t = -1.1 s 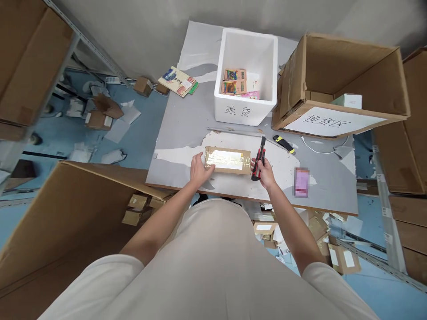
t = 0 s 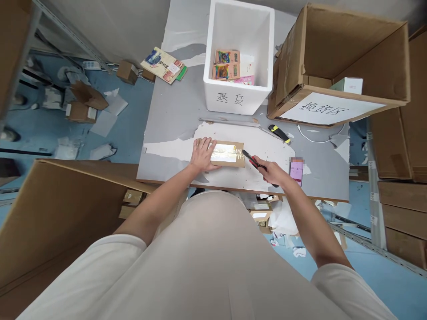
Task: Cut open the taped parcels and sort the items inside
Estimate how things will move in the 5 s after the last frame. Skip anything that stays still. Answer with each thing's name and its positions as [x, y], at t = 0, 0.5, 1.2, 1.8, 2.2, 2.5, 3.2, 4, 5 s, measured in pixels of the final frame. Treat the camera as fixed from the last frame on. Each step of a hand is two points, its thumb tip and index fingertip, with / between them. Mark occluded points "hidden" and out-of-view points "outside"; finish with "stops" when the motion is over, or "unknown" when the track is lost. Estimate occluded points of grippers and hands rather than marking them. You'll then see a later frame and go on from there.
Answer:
small taped cardboard parcel: [222, 153] [222, 153] [224, 156] [223, 156] [221, 152] [223, 163] [223, 160] [224, 156] [228, 157]
red and black utility knife: [260, 167] [257, 169] [254, 179] [263, 174] [248, 165] [252, 159] [247, 176] [243, 150] [267, 168]
left hand: [220, 167]/[216, 141] [221, 167]/[217, 142] [221, 169]/[217, 142] [216, 169]/[206, 138] [205, 165]/[201, 152] [204, 160]/[202, 158] [203, 176]/[202, 166] [212, 167]/[218, 164] [214, 166]/[219, 164]
right hand: [260, 168]/[253, 156] [259, 172]/[253, 159] [256, 185]/[254, 170] [257, 176]/[269, 165] [239, 168]/[246, 167] [243, 159]/[251, 163] [238, 179]/[245, 180] [242, 157]/[242, 147] [277, 177]/[259, 166]

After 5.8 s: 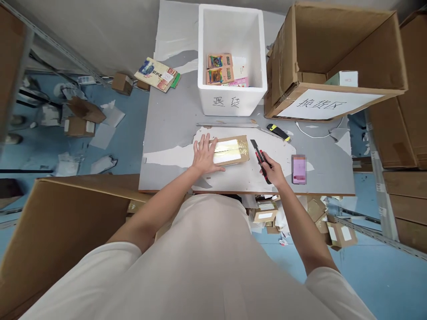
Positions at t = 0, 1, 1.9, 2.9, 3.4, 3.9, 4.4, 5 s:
small taped cardboard parcel: [227, 151] [226, 153] [226, 152] [226, 163] [221, 157] stops
red and black utility knife: [262, 161] [258, 158] [258, 171] [243, 189] [257, 152] [256, 170] [260, 164] [257, 168]
left hand: [224, 170]/[216, 141] [224, 168]/[217, 141] [229, 166]/[212, 143] [223, 148]/[220, 137] [201, 163]/[194, 155] [224, 171]/[219, 143] stops
right hand: [262, 162]/[262, 152] [263, 165]/[258, 154] [257, 173]/[264, 160] [244, 187]/[242, 182] [254, 154]/[256, 152] [252, 169]/[253, 172] [251, 162]/[257, 165] [250, 169]/[256, 171]

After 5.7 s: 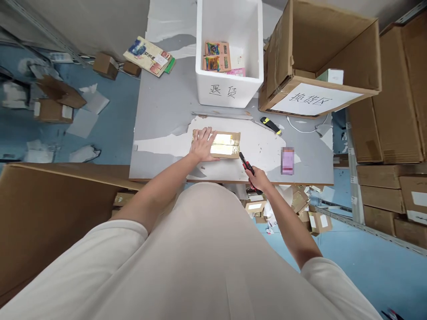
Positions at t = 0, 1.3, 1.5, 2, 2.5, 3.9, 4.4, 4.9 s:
small taped cardboard parcel: [218, 144] [217, 145] [220, 145] [220, 142] [221, 143] [230, 143] [231, 148] [228, 145]
left hand: [220, 160]/[216, 132] [209, 171]/[210, 154] [209, 173]/[212, 155] [209, 170]/[212, 154] [198, 158]/[201, 135] [213, 150]/[207, 135] [211, 161]/[210, 129] [222, 164]/[209, 137]
right hand: [245, 172]/[250, 175] [224, 139]/[222, 135] [223, 135]/[224, 133] [229, 125]/[228, 121] [227, 155]/[223, 152] [232, 156]/[239, 150] [260, 166]/[255, 164] unknown

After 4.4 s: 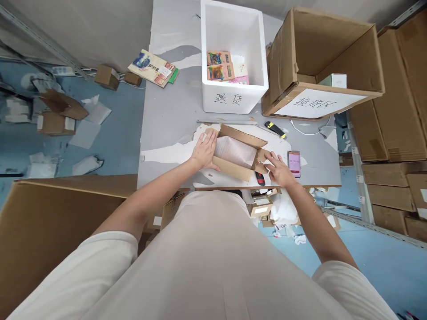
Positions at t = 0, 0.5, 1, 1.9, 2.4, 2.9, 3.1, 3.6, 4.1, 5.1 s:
small taped cardboard parcel: [237, 154] [234, 150] [233, 148] [229, 134] stops
white foam wrapping sheet: [236, 151] [231, 148] [228, 146] [240, 163] [245, 176] [181, 169] [179, 164] [161, 185] stops
flat pink pack with colorful front: hidden hidden [229, 155] [269, 165] [250, 174] [253, 176] [251, 170] [238, 163] [240, 170] [237, 167]
left hand: [220, 168]/[218, 136] [231, 171]/[217, 145] [229, 171]/[215, 144] [234, 158]/[225, 131] [241, 177]/[239, 169] [174, 178]/[170, 175] [178, 168]/[173, 170] [240, 185]/[240, 178] [236, 191]/[237, 184] [224, 176]/[237, 177]

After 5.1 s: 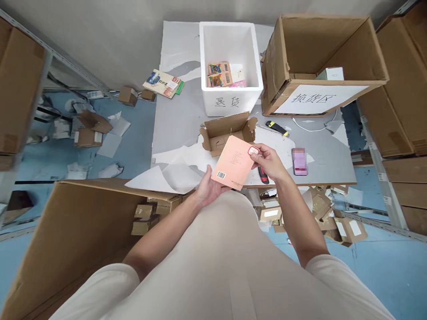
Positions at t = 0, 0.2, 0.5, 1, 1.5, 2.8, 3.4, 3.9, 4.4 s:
small taped cardboard parcel: [227, 132] [227, 132] [227, 132] [227, 132] [227, 132] [227, 132] [227, 132] [228, 136] [227, 148]
white foam wrapping sheet: [167, 178] [167, 178] [167, 178] [167, 178] [167, 178] [167, 178] [165, 177] [174, 107] [151, 84]
flat pink pack with colorful front: [235, 163] [240, 167] [240, 167] [236, 176] [240, 165] [224, 82] stops
left hand: [218, 168]/[233, 170] [225, 176]/[230, 174] [229, 178]/[233, 174] [237, 183]/[243, 181] [228, 173]/[233, 172] [212, 164]/[203, 157] [181, 200]/[174, 192] [191, 144]/[193, 144] [203, 151]/[212, 156]
right hand: [249, 156]/[247, 151] [251, 155]/[247, 147] [251, 154]/[249, 146] [250, 161]/[242, 153] [257, 149]/[250, 151] [271, 126]/[274, 120] [256, 156]/[256, 150] [243, 147]/[245, 138] unknown

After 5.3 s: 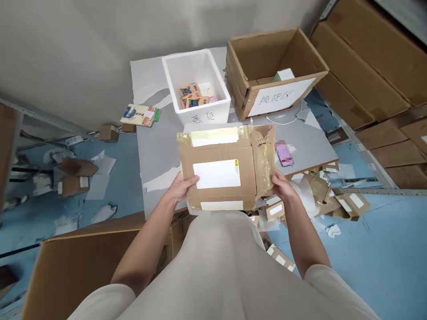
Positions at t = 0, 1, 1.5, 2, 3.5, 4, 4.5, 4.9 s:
small taped cardboard parcel: [225, 168] [323, 238] hidden hidden hidden hidden hidden hidden
small taped cardboard parcel: hidden hidden hidden hidden [179, 280] [181, 276] [167, 271] [154, 281]
right hand: [270, 176]/[262, 166] [317, 257]/[316, 258] [293, 192]/[291, 189] [179, 195]/[177, 191] [180, 267]/[175, 269] [179, 271]/[173, 273] [168, 263]/[166, 258] [157, 270]/[158, 261]

